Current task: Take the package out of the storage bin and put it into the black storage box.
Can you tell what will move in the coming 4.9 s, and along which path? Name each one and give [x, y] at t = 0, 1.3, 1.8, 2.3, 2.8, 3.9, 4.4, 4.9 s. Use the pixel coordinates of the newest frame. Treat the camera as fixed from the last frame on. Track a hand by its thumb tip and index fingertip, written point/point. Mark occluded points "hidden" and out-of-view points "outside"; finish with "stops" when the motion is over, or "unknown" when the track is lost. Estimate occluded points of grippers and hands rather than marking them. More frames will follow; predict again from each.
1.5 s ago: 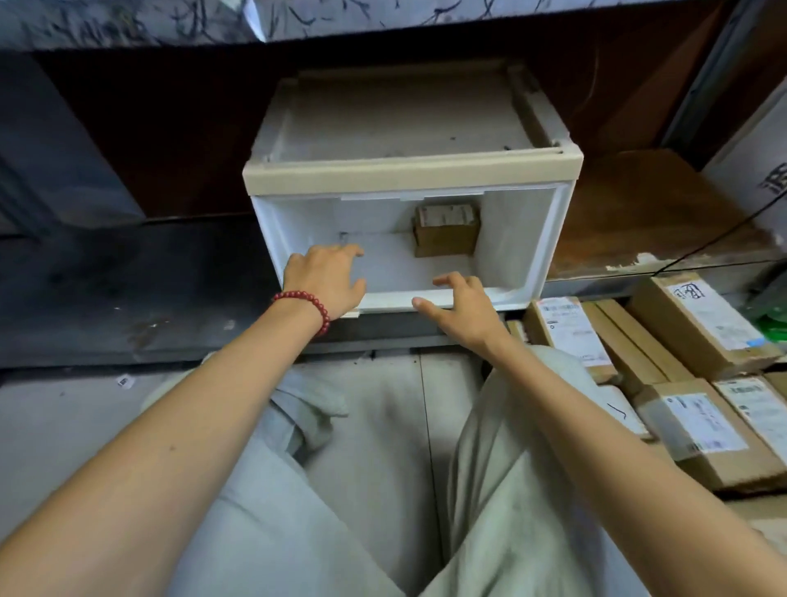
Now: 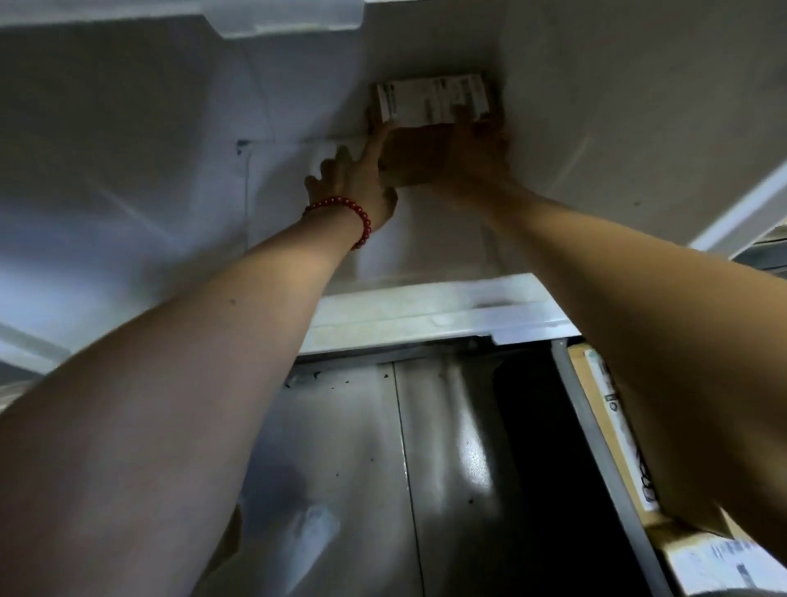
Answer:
small cardboard package with large shipping label: [433, 117] [407, 512] hidden outside hidden hidden hidden hidden
left hand: [391, 190]/[385, 119] [333, 412]/[268, 325] outside outside outside outside outside unknown
right hand: [444, 121]/[475, 94] [552, 435]/[535, 377] outside/[604, 558] outside/[525, 521] outside/[529, 595] outside outside/[632, 517] unknown

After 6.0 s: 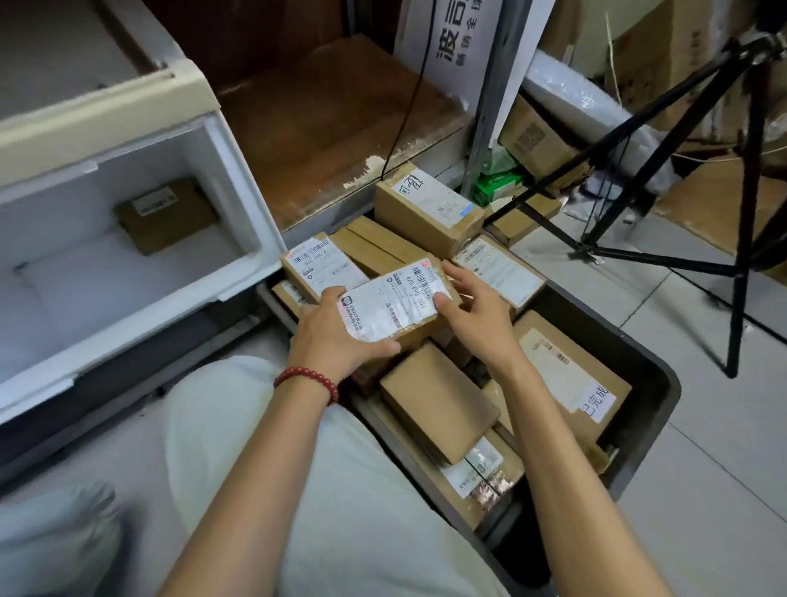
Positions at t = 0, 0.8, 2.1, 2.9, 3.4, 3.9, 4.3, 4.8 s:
small cardboard package with large shipping label: [396, 304] [380, 356] hidden hidden hidden hidden [408, 334] [408, 334]
flat cardboard box with small stickers: [166, 215] [166, 215] [166, 215] [164, 213] [153, 248] [99, 263] [98, 295] [91, 346]
left hand: [400, 346]/[349, 291] [366, 389]/[353, 343] [107, 261]/[76, 235] [163, 252]/[135, 225] [120, 255]/[101, 269] [52, 268]/[36, 283] [48, 334]/[0, 313] [6, 401]/outside
right hand: [438, 291]/[439, 259] [385, 321]/[388, 297] [156, 264]/[174, 227] [190, 235]/[190, 201] [173, 238]/[191, 233] [125, 253]/[138, 255] [132, 285]/[163, 247] [135, 348]/[163, 300]

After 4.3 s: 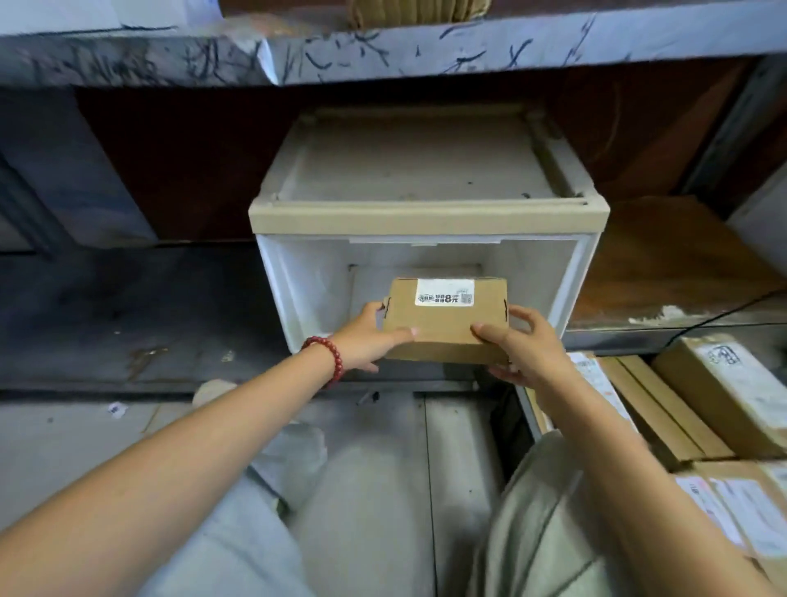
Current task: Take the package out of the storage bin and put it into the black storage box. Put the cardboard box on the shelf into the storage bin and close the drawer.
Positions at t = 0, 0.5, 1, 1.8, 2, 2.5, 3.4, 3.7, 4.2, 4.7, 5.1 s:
flat cardboard box with small stickers: [445, 319] [430, 354] [421, 359] [419, 363] [419, 354] [458, 343] outside outside outside outside hidden
left hand: [419, 330]/[389, 301] [388, 359]/[370, 330] [391, 354]/[367, 341] [400, 365]/[359, 336] [416, 364]/[378, 349] [440, 341]/[403, 298] outside outside outside [752, 404]/[750, 359] outside
right hand: [474, 325]/[498, 308] [458, 369]/[481, 344] [462, 358]/[478, 343] [457, 370]/[478, 337] [457, 361]/[473, 319] [489, 350]/[517, 333] outside outside outside outside [628, 46]/outside

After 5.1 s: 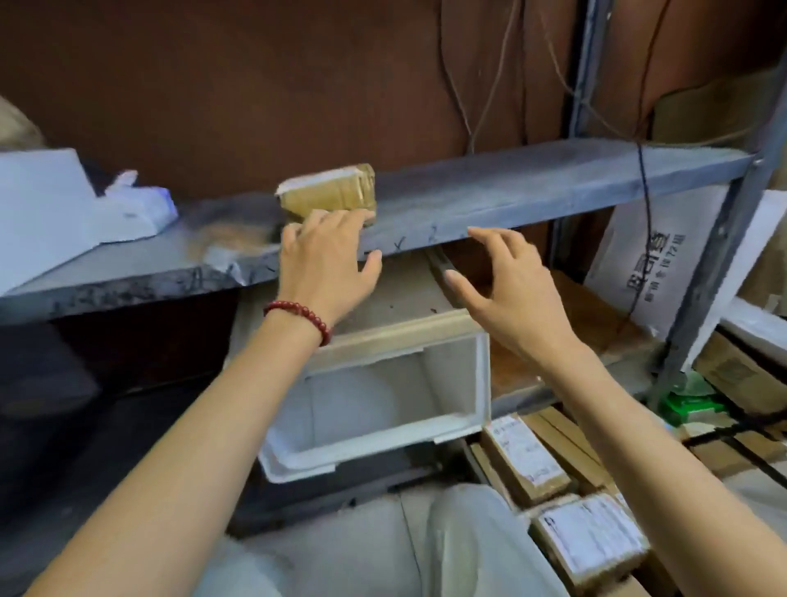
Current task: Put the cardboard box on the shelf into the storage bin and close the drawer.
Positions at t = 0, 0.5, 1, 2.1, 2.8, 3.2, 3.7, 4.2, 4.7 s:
taped cardboard box with scribbled label: [327, 195] [327, 195] [334, 202] [416, 414] [405, 436] [386, 434] [400, 439] [399, 435] [400, 443]
left hand: [378, 245]/[371, 208] [295, 234]/[253, 187] [328, 215]/[281, 205] [390, 413]/[366, 409] [388, 440]/[366, 420] [381, 440]/[355, 439] [356, 417]/[359, 431] [336, 422]/[351, 425] [344, 424]/[352, 425]
right hand: [448, 269]/[470, 223] [349, 203]/[379, 154] [330, 191]/[362, 178] [439, 418]/[459, 409] [426, 451]/[433, 435] [417, 460]/[428, 429] [444, 420]/[437, 401] [453, 419]/[430, 420] [451, 424]/[433, 422]

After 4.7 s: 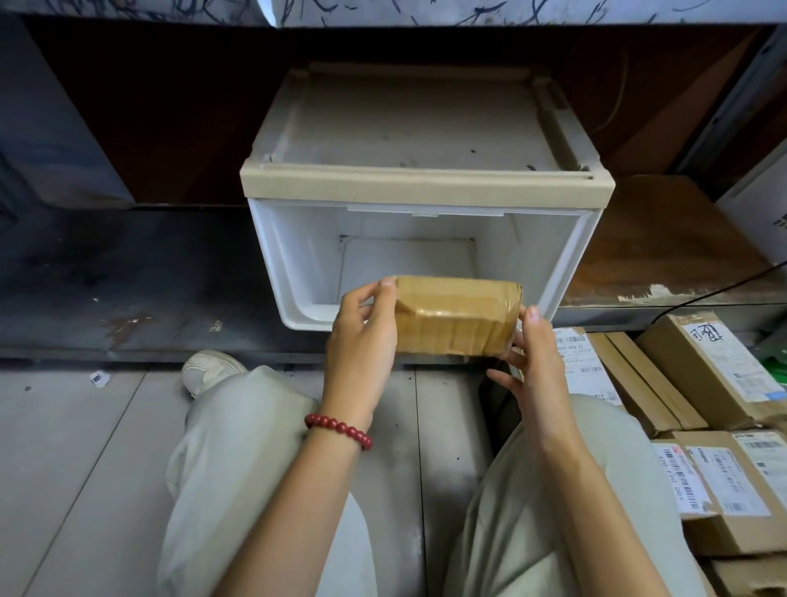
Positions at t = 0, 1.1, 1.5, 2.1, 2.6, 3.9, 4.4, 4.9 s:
taped cardboard box with scribbled label: [455, 316] outside outside outside outside outside stops
left hand: [383, 274]/[391, 280] [717, 390]/[666, 301] outside outside outside [575, 315]/[561, 271] [389, 258]/[382, 202] [402, 216]/[411, 198]
right hand: [528, 312]/[498, 306] outside outside outside outside [639, 363]/[678, 311] [459, 278]/[478, 227] [480, 220]/[486, 201]

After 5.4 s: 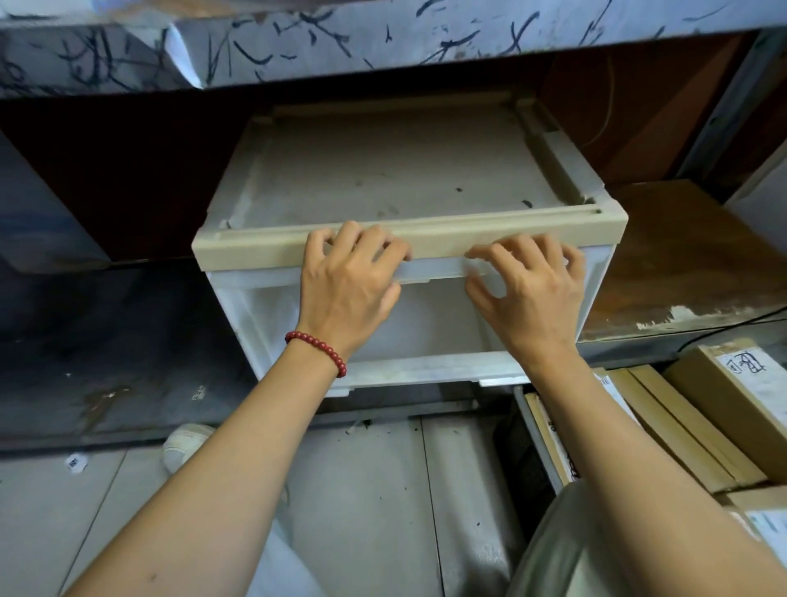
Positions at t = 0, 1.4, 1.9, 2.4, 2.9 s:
translucent ribbed storage bin door: [424, 271] [421, 387] [415, 369] [406, 337] [408, 318]
left hand: [382, 267]/[398, 252] [399, 495]/[387, 450] [395, 465]/[393, 420] [373, 458]/[380, 418] [399, 427]/[389, 374]
right hand: [476, 264]/[480, 249] [499, 492]/[501, 430] [482, 459]/[474, 412] [474, 444]/[465, 403] [431, 418]/[452, 362]

